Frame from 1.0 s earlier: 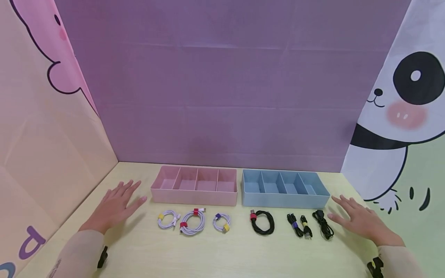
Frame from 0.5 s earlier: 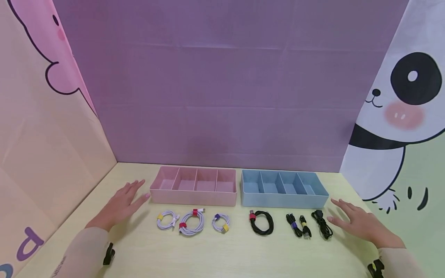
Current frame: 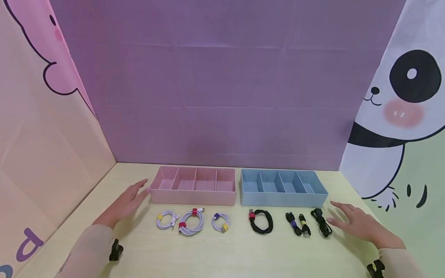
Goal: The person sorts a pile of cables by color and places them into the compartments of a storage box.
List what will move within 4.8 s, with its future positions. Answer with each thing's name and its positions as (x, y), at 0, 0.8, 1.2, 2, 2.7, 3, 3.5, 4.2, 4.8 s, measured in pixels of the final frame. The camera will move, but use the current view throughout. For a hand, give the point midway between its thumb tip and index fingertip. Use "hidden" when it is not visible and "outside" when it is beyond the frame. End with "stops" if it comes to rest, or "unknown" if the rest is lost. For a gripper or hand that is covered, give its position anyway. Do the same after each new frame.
plain black bundled cable: (321, 222) (321, 222) (321, 222) (321, 222) (320, 222) (321, 221) (321, 219) (322, 212) (323, 204)
right hand: (320, 209) (315, 214) (314, 214) (311, 215) (311, 219) (311, 218) (311, 217) (313, 210) (314, 203)

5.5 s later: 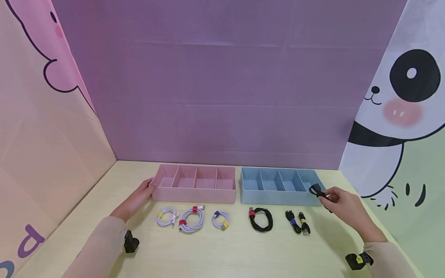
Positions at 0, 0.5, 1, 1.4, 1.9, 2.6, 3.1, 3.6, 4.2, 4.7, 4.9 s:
plain black bundled cable: (321, 195) (319, 191) (317, 185) (316, 183) (316, 180) (314, 178) (313, 177) (312, 180) (307, 186) stops
right hand: (313, 196) (311, 191) (308, 186) (308, 183) (307, 181) (306, 179) (305, 179) (305, 176) (304, 178) (304, 180) (304, 181)

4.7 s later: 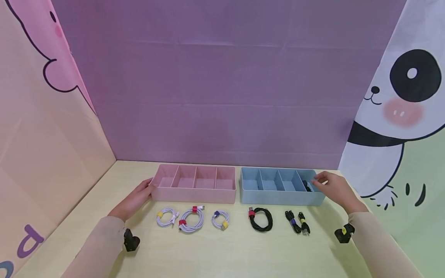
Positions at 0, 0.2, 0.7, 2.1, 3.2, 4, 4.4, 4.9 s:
right hand: (303, 180) (303, 181) (302, 185) (298, 201) (295, 212) (295, 218) stops

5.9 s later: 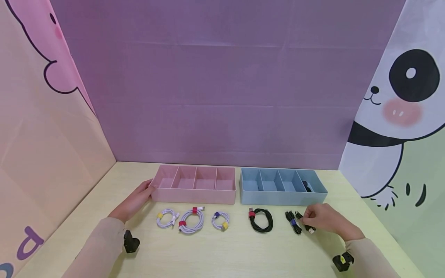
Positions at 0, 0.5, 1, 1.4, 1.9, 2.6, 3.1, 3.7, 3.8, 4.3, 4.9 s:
black cable with yellow strap: (305, 221) (304, 218) (303, 214) (302, 210) (302, 207) (302, 202) (300, 197) (299, 191) (298, 190) (296, 183) (296, 181)
right hand: (294, 219) (295, 216) (293, 212) (294, 208) (294, 205) (293, 202) (292, 197) (290, 190) (290, 190) (288, 185) (286, 183)

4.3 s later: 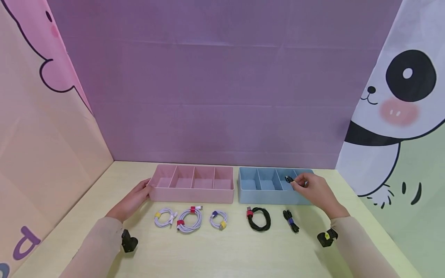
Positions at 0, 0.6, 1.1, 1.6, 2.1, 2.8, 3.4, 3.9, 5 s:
right hand: (286, 184) (284, 182) (284, 180) (283, 179) (282, 179) (282, 178) (284, 181) (283, 183) (282, 195)

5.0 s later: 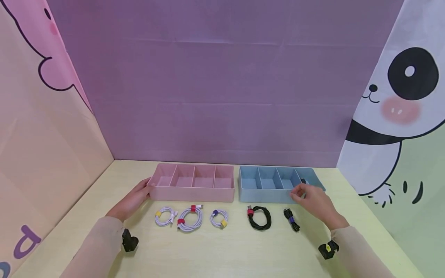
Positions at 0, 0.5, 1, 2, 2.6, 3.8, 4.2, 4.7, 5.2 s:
black cable with purple strap: (291, 220) (291, 220) (291, 220) (291, 220) (291, 220) (290, 214) (290, 212) (291, 207) (290, 202)
right hand: (283, 194) (283, 202) (284, 209) (284, 218) (283, 220) (283, 215) (282, 212) (282, 209) (282, 204)

